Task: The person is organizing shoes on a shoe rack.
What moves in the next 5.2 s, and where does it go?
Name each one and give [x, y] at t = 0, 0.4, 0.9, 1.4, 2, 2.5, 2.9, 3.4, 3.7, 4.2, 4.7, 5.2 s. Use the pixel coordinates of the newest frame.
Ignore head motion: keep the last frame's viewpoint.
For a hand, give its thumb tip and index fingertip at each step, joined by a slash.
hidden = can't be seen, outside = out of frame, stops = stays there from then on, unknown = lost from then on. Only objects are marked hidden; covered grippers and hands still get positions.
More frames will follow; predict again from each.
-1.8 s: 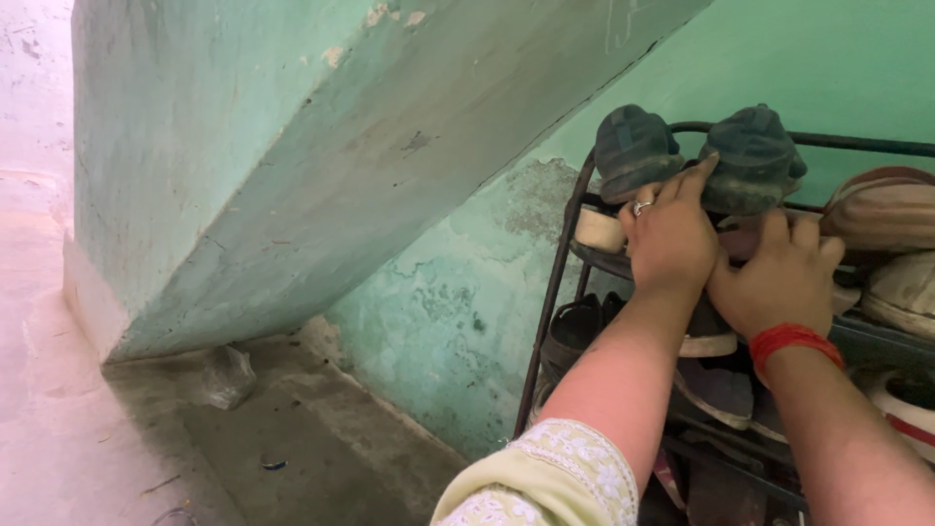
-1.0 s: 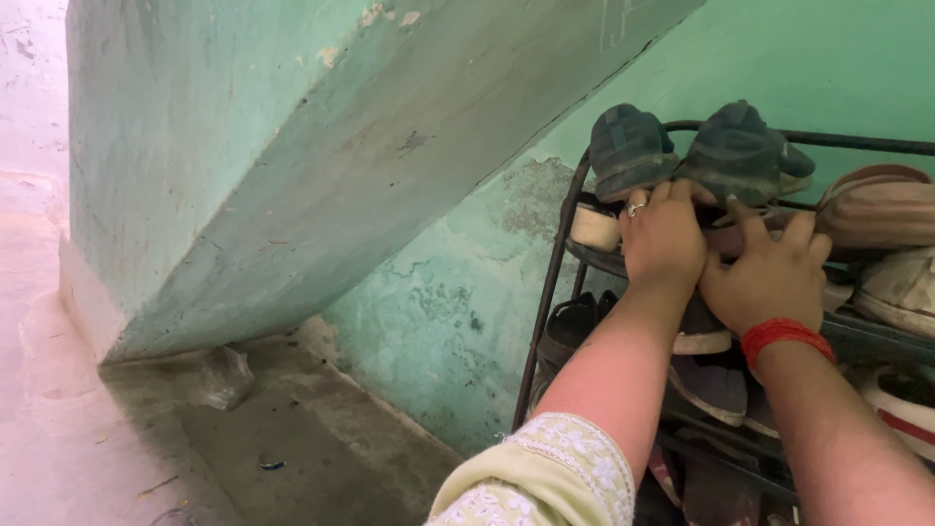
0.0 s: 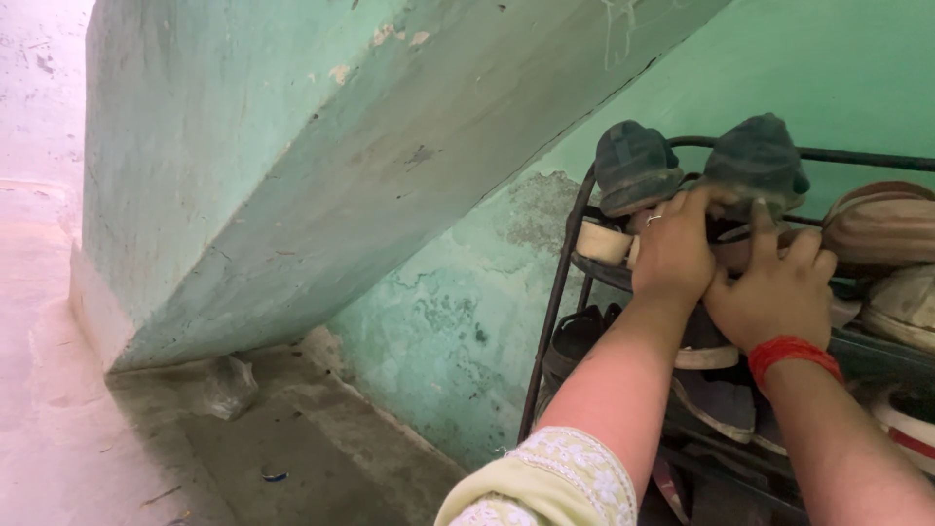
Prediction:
dark blue sneaker: [755, 165] [764, 166] [763, 172] [770, 161] [759, 172] [756, 167] [762, 167] [751, 167] [744, 169] [730, 170] [752, 171] [743, 169]
left hand: [709, 255]/[724, 202] [713, 260]/[731, 185] [721, 248]/[752, 196] [713, 265]/[736, 184] [710, 265]/[736, 186] [711, 247]/[739, 198] [706, 243]/[735, 190] [703, 235]/[731, 199] [694, 235]/[718, 209] [709, 239]/[727, 209] [709, 257]/[722, 207] [723, 273]/[756, 210]
right hand: [705, 266]/[764, 207] [700, 268]/[765, 209] [696, 268]/[764, 206] [696, 269]/[780, 211] [702, 268]/[785, 207] [692, 266]/[767, 208] [704, 267]/[778, 219] [694, 265]/[756, 204] [683, 273]/[745, 209] [695, 281]/[720, 225] [714, 282]/[766, 238] [714, 286]/[755, 232]

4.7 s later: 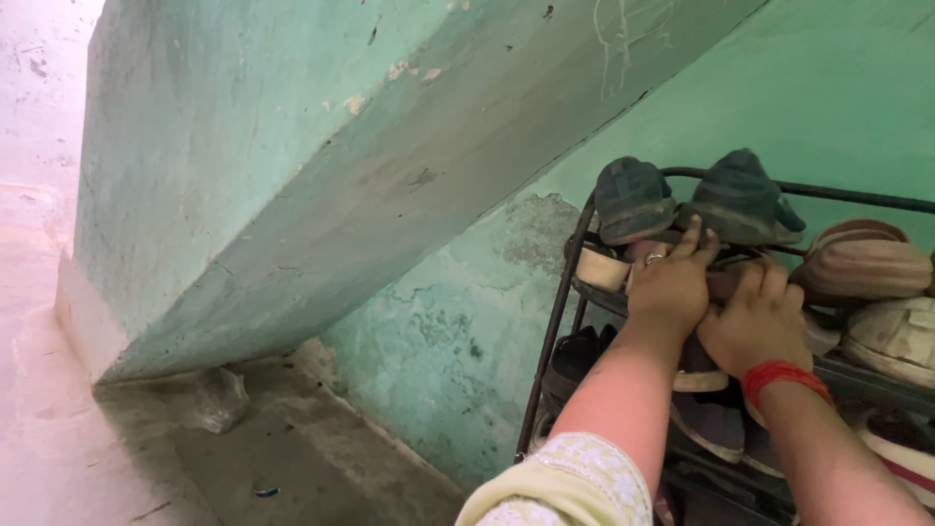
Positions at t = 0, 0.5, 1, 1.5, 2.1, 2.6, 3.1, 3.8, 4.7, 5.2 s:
dark blue sneaker: [739, 199] [730, 196] [723, 208] [720, 199] [723, 204] [724, 219] stops
black sneaker with white sole: [700, 365] [700, 365] [700, 365] [700, 365] [700, 365] [700, 365] [695, 354] [690, 342] [674, 343] [672, 350]
left hand: [698, 277]/[710, 229] [712, 293]/[743, 234] [707, 295]/[733, 228] [694, 270]/[708, 246] [696, 273]/[703, 253] [702, 294]/[685, 273] [739, 327]/[727, 273] [702, 433]/[686, 356] [711, 406]/[634, 341] [698, 376]/[625, 346]
right hand: [703, 301]/[752, 260] [704, 305]/[742, 254] [696, 303]/[754, 254] [695, 313]/[737, 228] [702, 301]/[732, 240] [726, 301]/[742, 291] [760, 371]/[768, 373] [724, 439]/[774, 402] [737, 415]/[812, 422] [750, 415]/[834, 421]

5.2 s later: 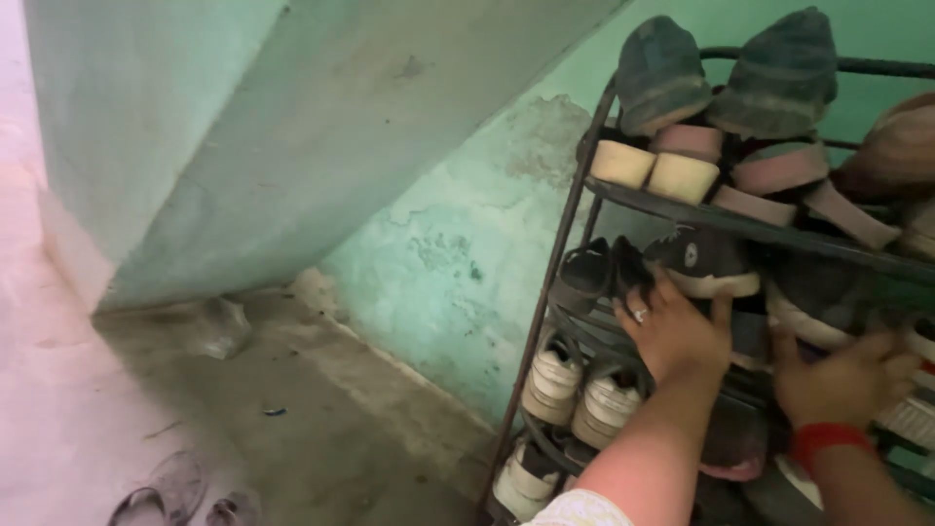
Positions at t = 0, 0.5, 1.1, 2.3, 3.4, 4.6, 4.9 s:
black sneaker with white sole: [703, 262] [686, 265] [692, 253] [635, 246] [640, 232] [626, 232] [627, 234]
black sneaker with white sole: [815, 298] [782, 290] [799, 283] [718, 276] [721, 265] [695, 263] [697, 264]
left hand: [731, 291]/[646, 266] [747, 305]/[673, 257] [718, 286]/[649, 258] [669, 292]/[614, 252] [673, 279]/[644, 231] [662, 288]/[649, 257] [669, 292]/[643, 269]
right hand: [784, 333]/[882, 333] [754, 322]/[843, 308] [776, 320]/[851, 311] [699, 315]/[753, 310] [702, 308]/[716, 308] [684, 316]/[732, 297] [694, 309]/[740, 297]

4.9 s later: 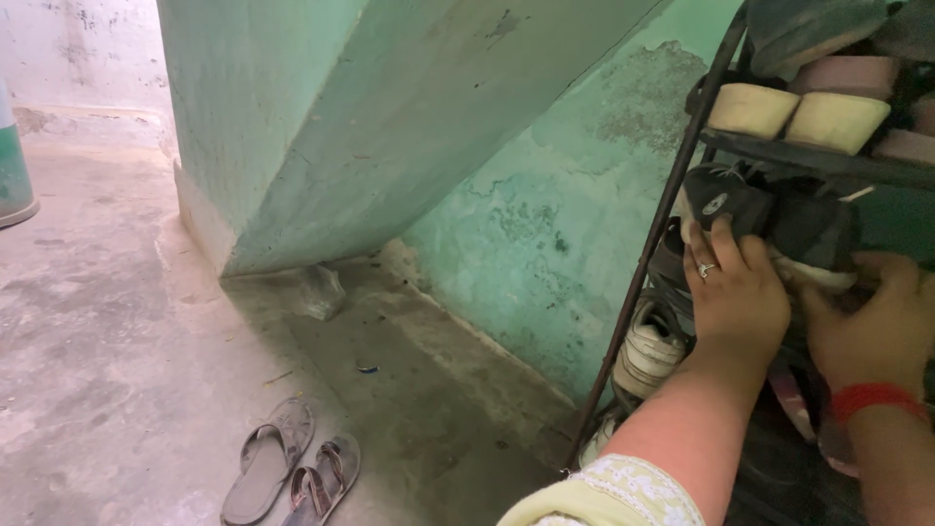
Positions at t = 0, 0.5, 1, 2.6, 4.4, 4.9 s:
black sneaker with white sole: [725, 203] [727, 205] [727, 203] [708, 208] [698, 213] [698, 213]
black sneaker with white sole: [812, 235] [821, 235] [820, 227] [790, 232] [777, 232] [777, 232]
left hand: [775, 266]/[744, 241] [777, 269]/[751, 228] [770, 262]/[750, 225] [766, 271]/[730, 249] [898, 327]/[835, 268] [891, 319]/[845, 264]
right hand: [805, 287]/[868, 273] [817, 292]/[875, 275] [825, 286]/[882, 272] [786, 278]/[833, 275] [923, 350]/outside [909, 323]/outside

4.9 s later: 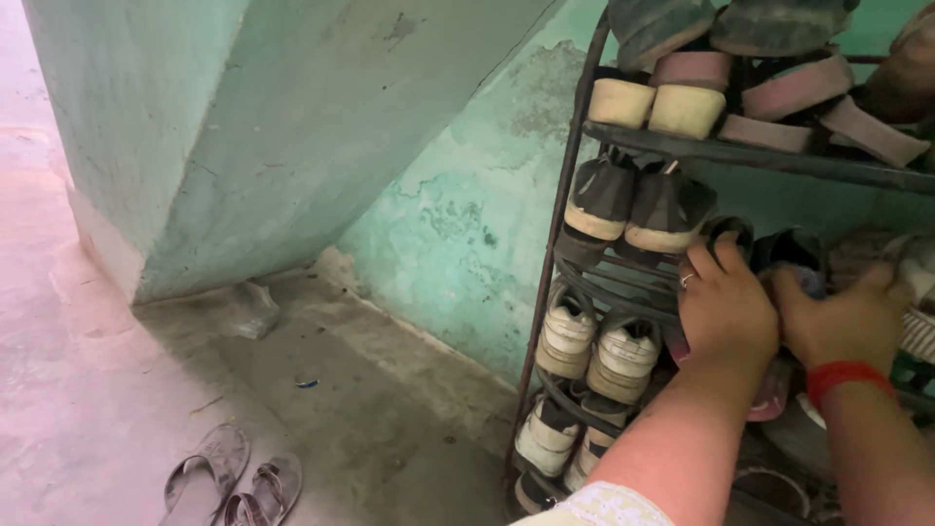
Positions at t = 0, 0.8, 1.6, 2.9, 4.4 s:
left hand: [760, 277]/[721, 232] [757, 276]/[723, 240] [776, 275]/[744, 239] [768, 270]/[748, 236] [774, 276]/[764, 235]
right hand: [779, 278]/[869, 280] [777, 282]/[816, 273] [794, 273]/[812, 274] [783, 268]/[802, 257] [845, 279]/[862, 273]

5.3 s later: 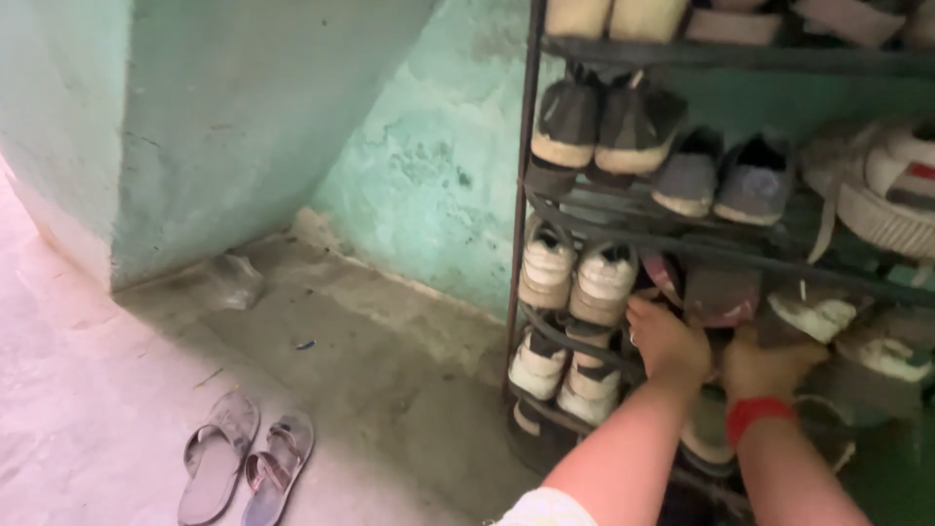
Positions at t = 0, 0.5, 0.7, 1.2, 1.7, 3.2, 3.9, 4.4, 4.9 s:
pink tie-dye slide sandal: [660, 275] [656, 277] [657, 271] [663, 268] [660, 280] [654, 447] [719, 430] [924, 436] [735, 293]
pink tie-dye slide sandal: [722, 291] [710, 304] [706, 306] [701, 314] [705, 331] outside hidden hidden hidden
left hand: [696, 308]/[639, 298] [685, 303]/[660, 299] [696, 296]/[660, 292] [693, 286]/[671, 289] [679, 280]/[664, 301] [673, 508]/[668, 481] [775, 495]/[770, 469] outside/[922, 490] [785, 376]/[772, 367]
right hand: [750, 316]/[821, 339] [734, 302]/[745, 301] [749, 303]/[765, 308] [757, 305]/[770, 293] [750, 319]/[753, 308] outside outside outside [908, 436]/outside

